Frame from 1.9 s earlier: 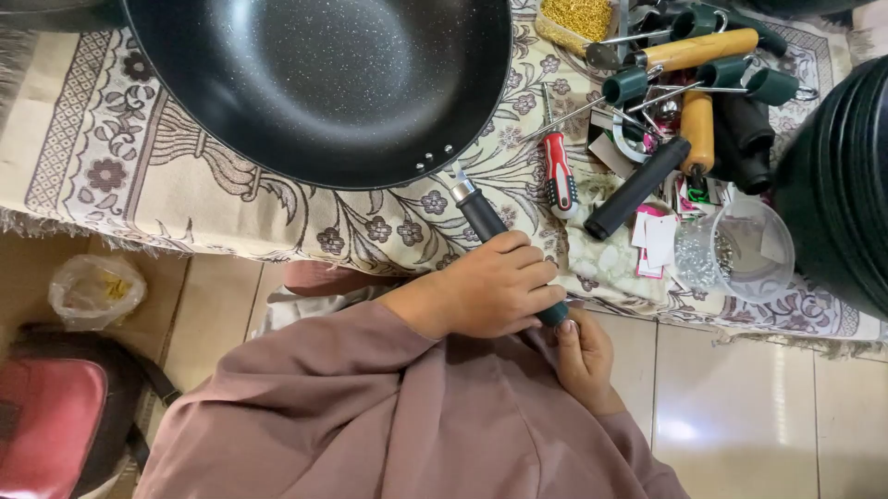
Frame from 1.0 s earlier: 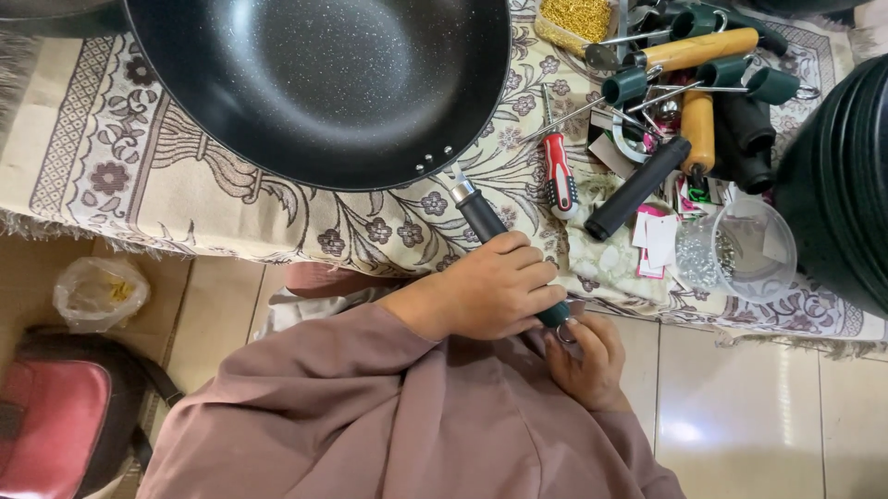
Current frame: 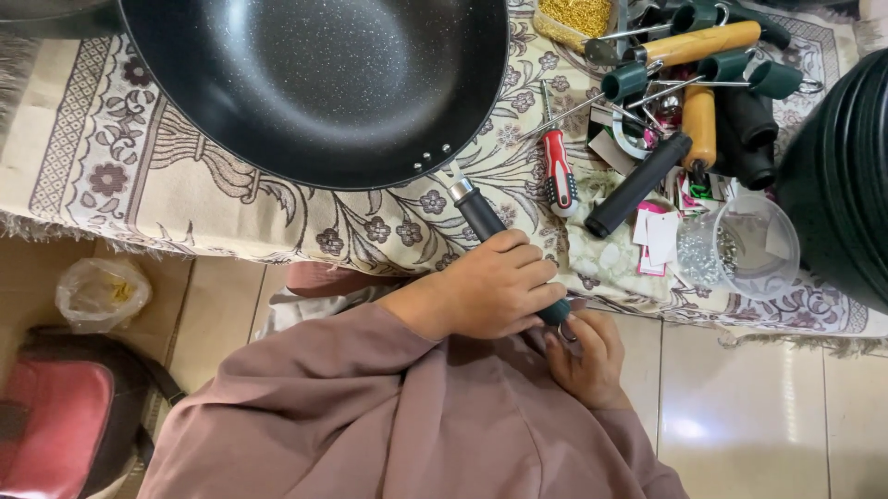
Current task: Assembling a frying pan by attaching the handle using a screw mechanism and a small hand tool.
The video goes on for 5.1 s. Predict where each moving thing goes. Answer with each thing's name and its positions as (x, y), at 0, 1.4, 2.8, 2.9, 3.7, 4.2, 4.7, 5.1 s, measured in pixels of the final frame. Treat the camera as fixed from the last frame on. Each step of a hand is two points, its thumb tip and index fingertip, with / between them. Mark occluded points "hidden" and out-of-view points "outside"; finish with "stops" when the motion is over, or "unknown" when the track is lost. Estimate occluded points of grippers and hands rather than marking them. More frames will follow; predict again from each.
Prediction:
right hand: (547, 335)/(568, 312) (564, 338)/(561, 316) (579, 324)/(557, 320) (576, 325)/(549, 322) (582, 325)/(547, 325) (565, 331)/(559, 316) (546, 339)/(578, 302) (579, 314)/(572, 284)

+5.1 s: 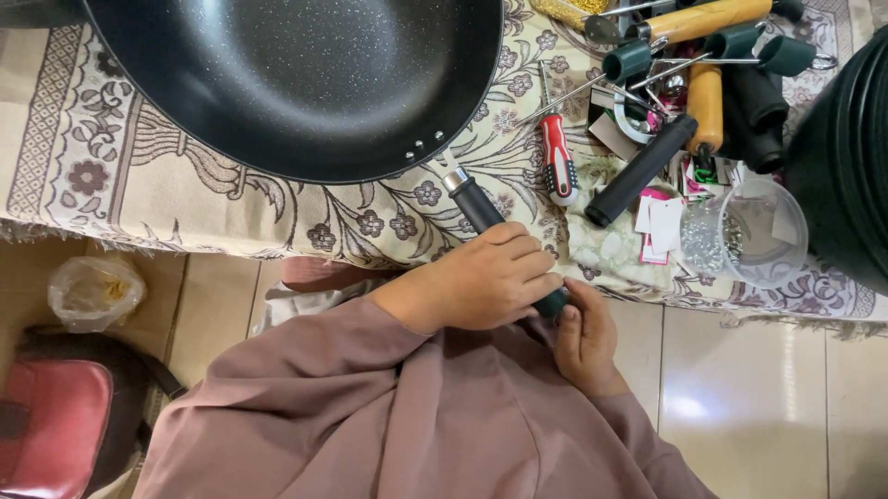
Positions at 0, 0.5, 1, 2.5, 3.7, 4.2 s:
left hand: (535, 313)/(551, 277) (538, 308)/(550, 278) (539, 309)/(559, 280) (540, 282)/(541, 284) (537, 281)/(539, 283) (535, 278)/(536, 281)
right hand: (578, 306)/(571, 275) (541, 315)/(572, 276) (548, 316)/(567, 282) (559, 317)/(553, 285) (547, 320)/(553, 283) (547, 319)/(553, 282)

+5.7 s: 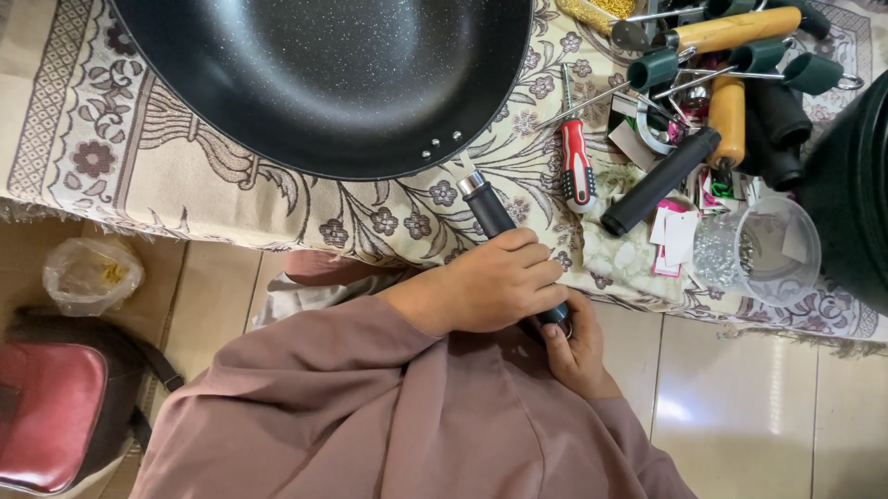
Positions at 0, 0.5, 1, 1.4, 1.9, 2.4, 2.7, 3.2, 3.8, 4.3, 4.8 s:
left hand: (552, 285)/(547, 289) (549, 281)/(543, 287) (545, 281)/(539, 289) (544, 281)/(535, 286) (543, 279)/(534, 286) (544, 279)/(533, 286) (543, 279)/(533, 286) (543, 280)/(531, 287) (531, 279)/(516, 287) (530, 279)/(518, 283) (536, 291)/(531, 277)
right hand: (554, 324)/(561, 288) (550, 321)/(555, 287) (547, 321)/(552, 286) (546, 320)/(549, 285) (544, 320)/(549, 285) (545, 321)/(550, 286) (545, 321)/(551, 285) (545, 320)/(550, 286) (539, 318)/(542, 285) (523, 348)/(556, 297) (537, 348)/(570, 303)

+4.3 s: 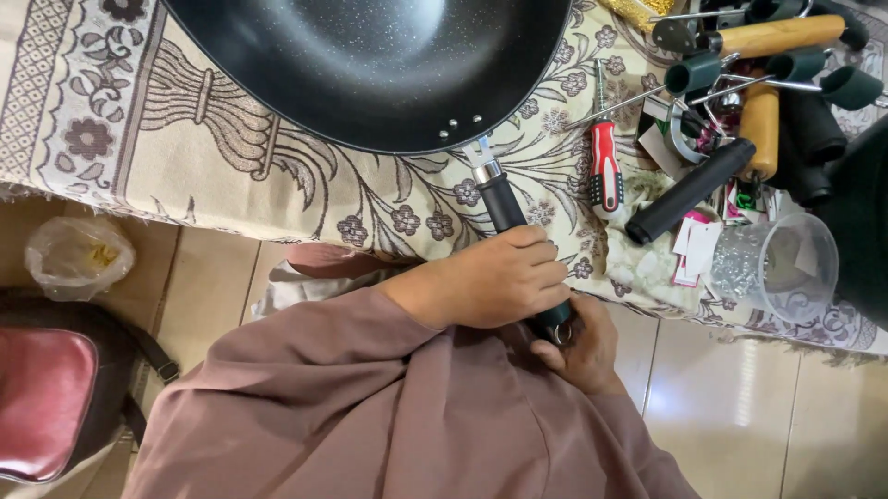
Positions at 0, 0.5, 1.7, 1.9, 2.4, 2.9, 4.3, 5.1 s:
metal ring-head screw with green end cap: (561, 330) (569, 330) (567, 322) (564, 324) (565, 318) (589, 333) (595, 344) (602, 344)
left hand: (558, 290)/(543, 291) (560, 300)/(555, 285) (557, 291)/(549, 280) (562, 278)/(549, 278) (536, 266)/(545, 262) (597, 285)/(583, 283) (569, 320)/(606, 293) (572, 318)/(604, 292)
right hand: (533, 350)/(568, 299) (550, 353)/(584, 308) (563, 312)/(534, 338) (537, 334)/(589, 293) (546, 316)/(569, 280) (569, 333)/(591, 295) (613, 335)/(579, 341) (618, 344)/(600, 331)

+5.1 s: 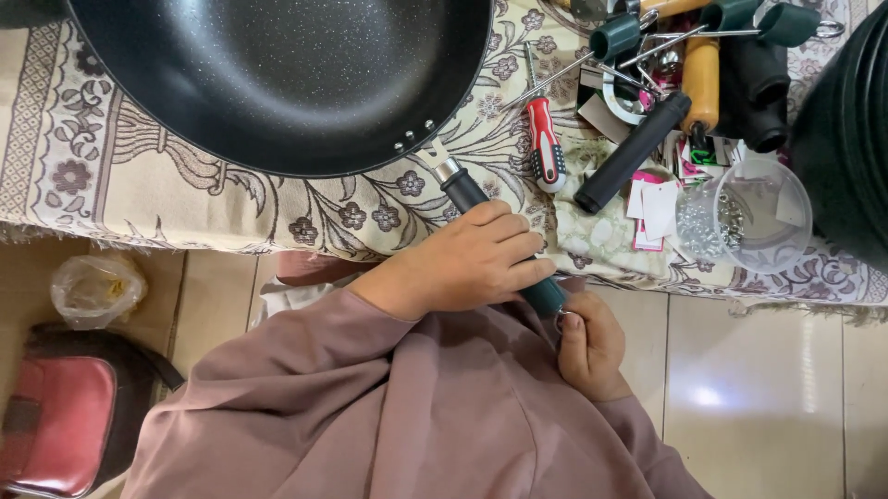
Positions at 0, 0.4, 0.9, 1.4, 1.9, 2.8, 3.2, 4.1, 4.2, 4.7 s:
left hand: (527, 294)/(545, 262) (521, 296)/(544, 263) (519, 294)/(539, 264) (525, 293)/(540, 262) (520, 291)/(537, 260) (516, 291)/(531, 263) (520, 288)/(530, 262) (513, 289)/(523, 263) (511, 290)/(523, 261) (523, 271)/(523, 261)
right hand: (575, 315)/(560, 305) (562, 317)/(558, 299) (559, 312)/(548, 309) (579, 313)/(534, 330) (568, 342)/(568, 284) (559, 301)/(531, 325) (565, 310)/(549, 300) (556, 309)/(535, 310) stops

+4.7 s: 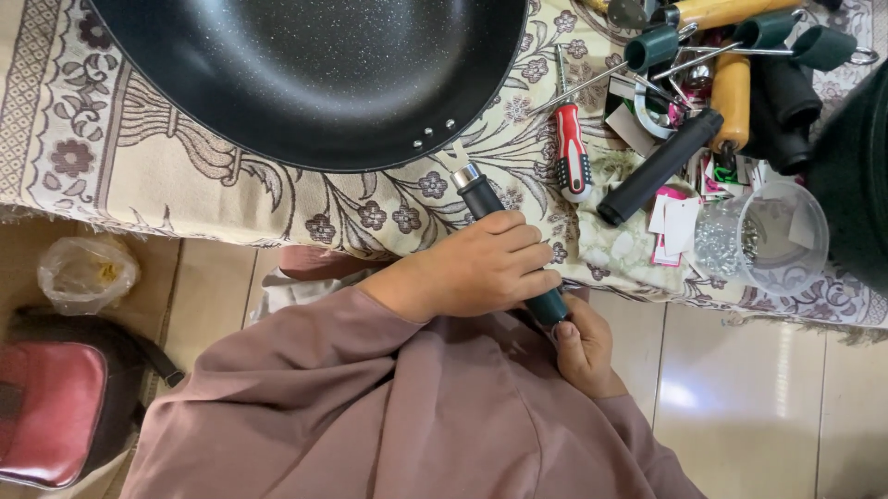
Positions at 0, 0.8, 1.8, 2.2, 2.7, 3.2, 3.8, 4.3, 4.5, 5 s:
left hand: (544, 281)/(547, 271) (532, 301)/(550, 270) (530, 299)/(549, 271) (526, 296)/(547, 269) (534, 294)/(546, 270) (521, 297)/(548, 271) (537, 291)/(546, 270) (525, 300)/(546, 269) stops
right hand: (572, 321)/(550, 324) (567, 333)/(572, 317) (572, 323)/(553, 320) (567, 313)/(540, 332) (567, 343)/(570, 300) (539, 338)/(565, 315) (567, 326)/(547, 328) (569, 326)/(553, 323) (569, 320)/(546, 328) (565, 323)/(551, 332)

